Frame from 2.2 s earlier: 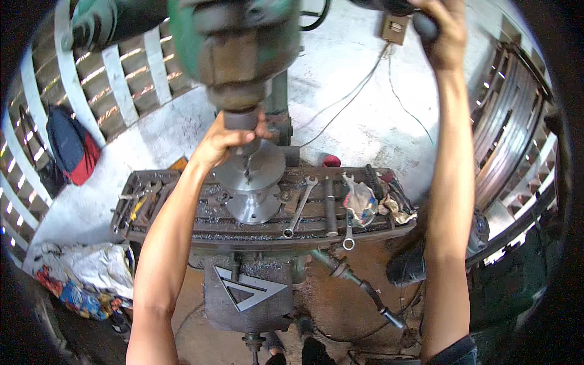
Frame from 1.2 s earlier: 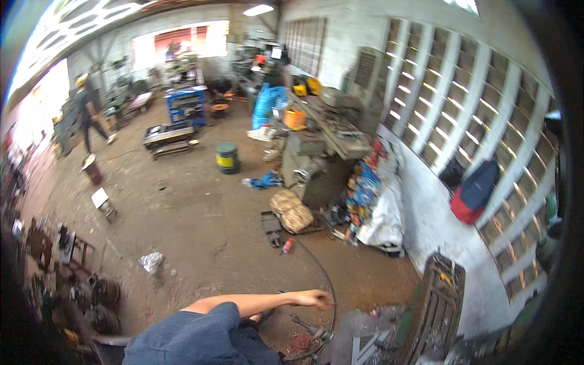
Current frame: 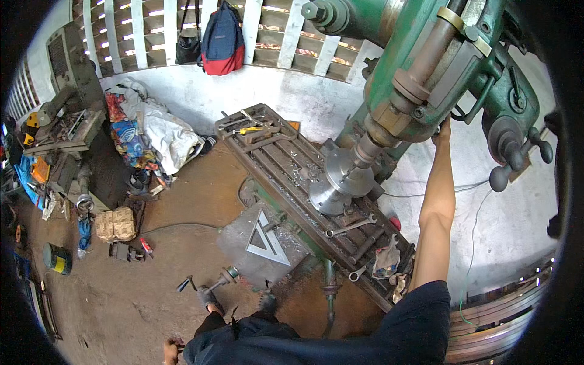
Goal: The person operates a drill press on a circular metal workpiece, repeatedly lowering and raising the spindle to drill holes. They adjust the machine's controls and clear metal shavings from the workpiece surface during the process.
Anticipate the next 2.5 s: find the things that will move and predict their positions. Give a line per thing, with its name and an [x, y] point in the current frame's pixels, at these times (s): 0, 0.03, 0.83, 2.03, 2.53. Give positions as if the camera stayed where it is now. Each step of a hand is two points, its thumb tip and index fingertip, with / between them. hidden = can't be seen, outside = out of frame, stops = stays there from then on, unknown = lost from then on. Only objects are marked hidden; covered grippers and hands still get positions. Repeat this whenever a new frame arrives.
left hand: [180, 340]/[181, 338] [183, 340]/[183, 338] [176, 328]/[179, 325] [153, 318]/[158, 320] [174, 303]/[177, 301]
right hand: [449, 115]/[441, 111] [450, 114]/[441, 109] [448, 143]/[442, 141] [530, 127]/[524, 132] [542, 166]/[539, 157]

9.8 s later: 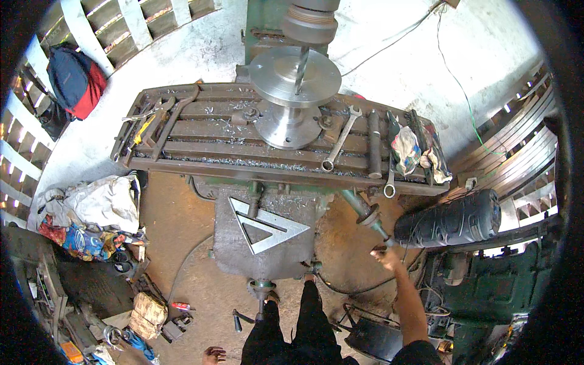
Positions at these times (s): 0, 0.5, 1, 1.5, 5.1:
long metal table crank handle: [385, 248] [401, 234] [402, 234] [401, 235] [433, 269]
left hand: [216, 349]/[222, 346] [217, 352]/[223, 346] [217, 347]/[221, 344] [222, 347]/[226, 342] [234, 338]/[236, 334]
right hand: [371, 254]/[374, 252] [405, 224]/[410, 224] stops

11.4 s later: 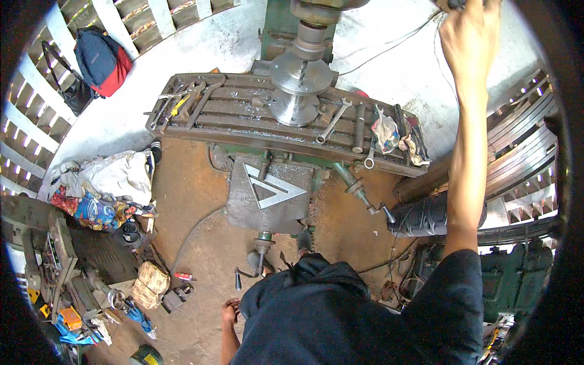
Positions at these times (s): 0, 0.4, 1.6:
black ball-knob spindle feed handle: [458, 4] hidden outside

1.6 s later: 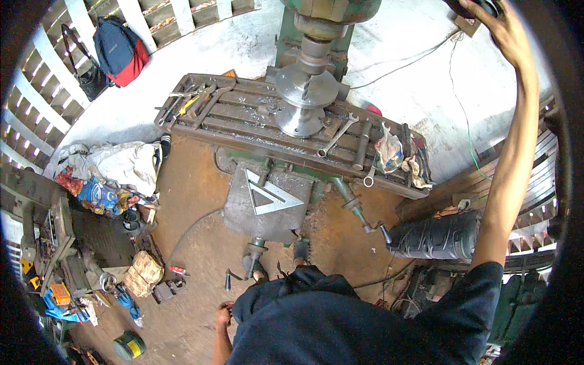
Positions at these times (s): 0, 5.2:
black ball-knob spindle feed handle: [476, 7] [519, 58]
left hand: [229, 306]/[232, 302] [259, 323]/[259, 320]

